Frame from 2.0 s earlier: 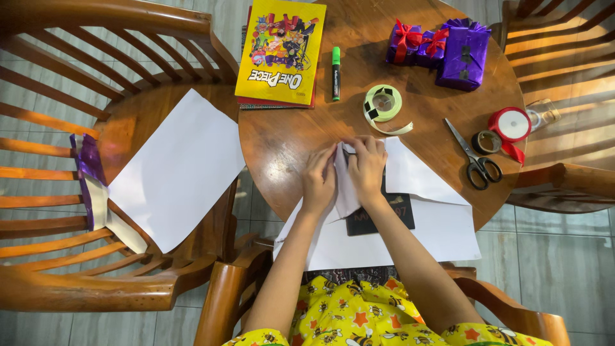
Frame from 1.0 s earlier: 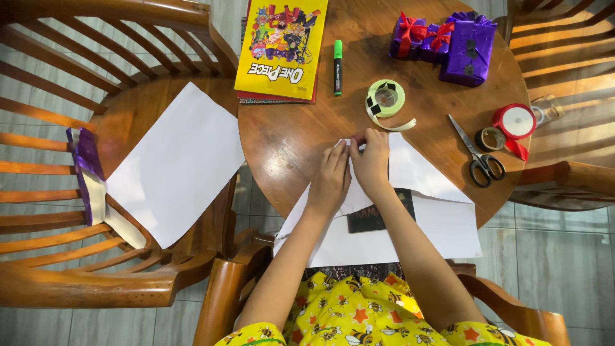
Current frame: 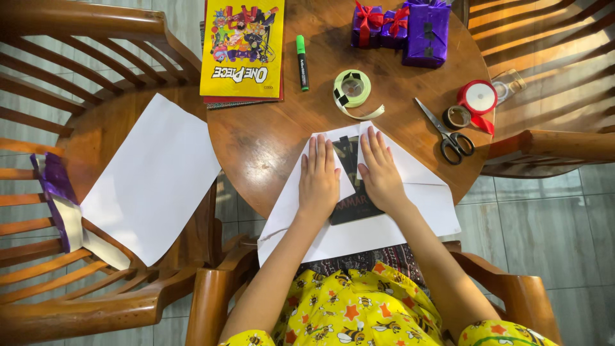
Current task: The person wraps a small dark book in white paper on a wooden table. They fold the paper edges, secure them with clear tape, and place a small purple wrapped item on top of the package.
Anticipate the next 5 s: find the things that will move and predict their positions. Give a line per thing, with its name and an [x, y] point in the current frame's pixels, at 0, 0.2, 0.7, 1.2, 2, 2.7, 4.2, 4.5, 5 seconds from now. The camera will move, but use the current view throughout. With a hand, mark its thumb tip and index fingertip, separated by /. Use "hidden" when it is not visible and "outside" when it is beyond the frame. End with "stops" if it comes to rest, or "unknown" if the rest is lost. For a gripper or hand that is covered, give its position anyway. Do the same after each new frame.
white wrapping paper: [358, 202] [352, 203] [349, 202] [348, 201] [349, 212] [342, 215] [356, 207] stops
small dark book: [351, 183] [349, 184] [362, 189] stops
black tape piece: [356, 76] [356, 76] [356, 76] [356, 76] [356, 76] hidden [339, 139] stops
left hand: [339, 172]/[328, 142] [339, 172]/[330, 143] [339, 170]/[329, 141] [335, 170]/[330, 148] [360, 169]/[334, 153] [361, 172]/[335, 156] [342, 174]/[334, 142] [343, 175]/[335, 145] [344, 173]/[337, 137]
right hand: [360, 167]/[363, 135] [359, 171]/[364, 141] [366, 164]/[362, 140] [363, 164]/[360, 145] [368, 126]/[365, 119] [354, 86]/[355, 82] [340, 142]/[349, 133] [345, 138]/[346, 131] [383, 124]/[382, 121]

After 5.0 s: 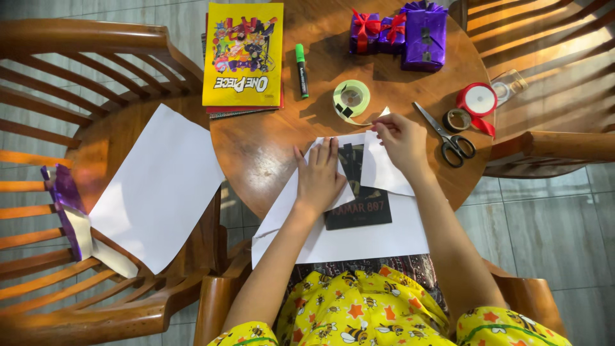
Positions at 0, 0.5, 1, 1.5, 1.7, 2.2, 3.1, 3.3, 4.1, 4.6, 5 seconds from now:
white wrapping paper: [351, 204] [341, 214] [341, 214] [341, 214] [343, 207] [343, 210] [342, 209] [342, 209] [342, 210] [340, 210] [338, 207]
black tape piece: hidden hidden hidden [367, 94] hidden hidden [363, 135] [363, 135] [359, 135] stops
left hand: [340, 174]/[332, 139] [326, 116]/[322, 103] [331, 101]/[327, 99] [328, 87]/[314, 74] [354, 147]/[347, 136] [367, 168]/[362, 143] [366, 170]/[359, 144] [366, 170]/[359, 144] [366, 170]/[361, 143] [366, 171]/[365, 145] [364, 170]/[366, 146]
right hand: [377, 124]/[375, 121] [358, 111]/[357, 104] [340, 96]/[340, 94] [372, 111]/[372, 98] [373, 129]/[376, 107] [368, 143]/[369, 119] [359, 132]/[348, 119] [359, 133]/[348, 120] [354, 134]/[365, 114] [408, 159]/[415, 150] [403, 175]/[408, 169]

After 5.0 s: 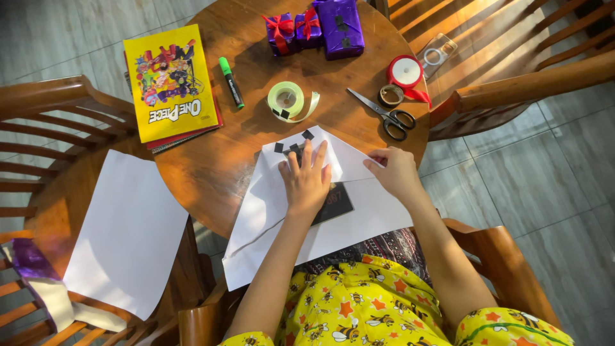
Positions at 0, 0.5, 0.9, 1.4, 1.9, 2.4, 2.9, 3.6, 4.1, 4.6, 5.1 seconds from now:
white wrapping paper: [317, 207] [308, 208] [309, 210] [294, 207] [292, 207] [294, 205] [298, 202] [311, 194] stops
left hand: [328, 167]/[324, 143] [329, 166]/[322, 141] [324, 163]/[318, 140] [298, 153]/[306, 135] [317, 177]/[308, 140] [283, 160]/[285, 145] [258, 194]/[250, 195] [298, 177]/[291, 182] [291, 186]/[277, 162] [300, 186]/[283, 160] [302, 184]/[282, 159]
right hand: [366, 162]/[370, 155] [343, 172]/[344, 170] [348, 175]/[349, 171] [313, 179]/[318, 181] [314, 199]/[315, 191] [304, 211]/[317, 178] [307, 206]/[321, 175] [322, 189]/[314, 179] [326, 189]/[316, 181] [321, 195]/[323, 188] [319, 194]/[313, 167]

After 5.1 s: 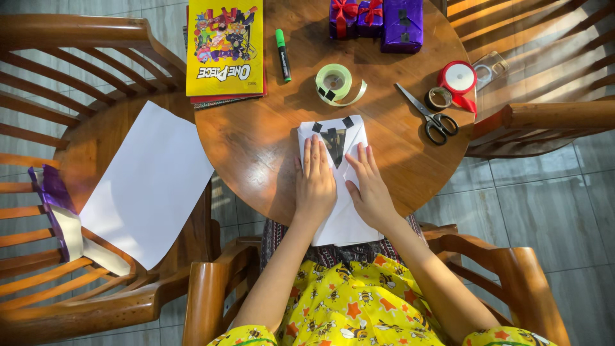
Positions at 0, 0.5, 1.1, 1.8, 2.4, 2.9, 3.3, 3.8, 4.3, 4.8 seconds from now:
white wrapping paper: [340, 183] [345, 183] [343, 188] [345, 194] [346, 194] [344, 194] [343, 194] [341, 187] [345, 183] [345, 180]
left hand: [332, 171]/[319, 141] [334, 168]/[304, 140] [332, 174]/[316, 150] [334, 161]/[305, 138] [327, 165]/[326, 147] [329, 167]/[324, 144] [327, 168]/[327, 150] [330, 161]/[322, 141] [335, 156]/[328, 151] [331, 155]/[327, 156]
right hand: [348, 184]/[348, 155] [362, 166]/[359, 153] [363, 153]/[365, 136] [365, 141]/[373, 131] [367, 144]/[370, 129] [364, 153]/[366, 132] [363, 152]/[366, 132] [352, 171]/[355, 161] [369, 170]/[352, 162] [343, 186]/[349, 163]

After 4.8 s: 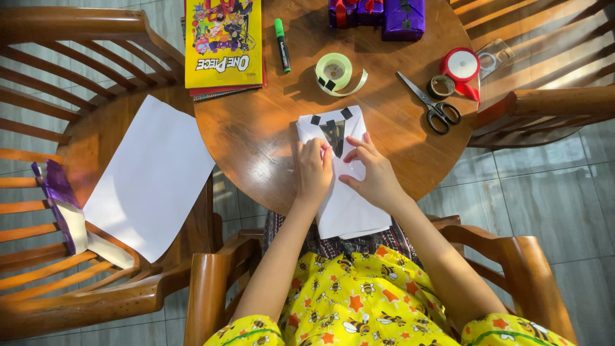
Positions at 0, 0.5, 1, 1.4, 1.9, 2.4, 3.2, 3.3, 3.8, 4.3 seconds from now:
left hand: [331, 149]/[327, 150] [344, 188]/[342, 169] [344, 183]/[341, 162] [343, 185]/[349, 168] [352, 194]/[354, 173] [353, 193]/[358, 177] [332, 174]/[332, 168] [331, 175]/[333, 168] [337, 183]/[338, 166] [345, 179]/[344, 170]
right hand: [342, 181]/[349, 157] [351, 180]/[354, 160] [361, 177]/[370, 169] [362, 180]/[373, 172] [367, 183]/[370, 176] [372, 183]/[378, 175] [348, 191]/[350, 171] [349, 188]/[350, 171] [349, 185]/[347, 170] [354, 179]/[350, 171]

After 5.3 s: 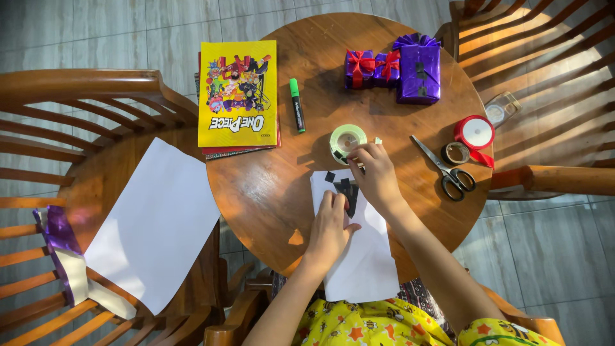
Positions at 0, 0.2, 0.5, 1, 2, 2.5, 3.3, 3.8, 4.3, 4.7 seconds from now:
white wrapping paper: [356, 237] [354, 235] [353, 234] [353, 233] [351, 227] [348, 231] [349, 229] [349, 229] [341, 226] [303, 263]
black tape piece: [346, 160] [345, 159] hidden hidden [360, 208] [351, 212] [350, 209] [347, 216] stops
left hand: [359, 228]/[345, 207] [359, 226]/[346, 194] [357, 228]/[338, 169] [356, 227]/[338, 164] [362, 240]/[350, 222] [362, 239]/[344, 229] [361, 236]/[347, 216] [360, 237]/[349, 211] [351, 237]/[338, 208] [239, 246]/[230, 234]
right hand: [350, 161]/[351, 158] [347, 166]/[349, 161] [348, 165]/[347, 160] [350, 168]/[351, 163] [361, 210]/[363, 207] [355, 216]/[363, 192] [358, 217]/[359, 206] [368, 211]/[361, 208] [355, 230]/[345, 211] [240, 246]/[228, 230]

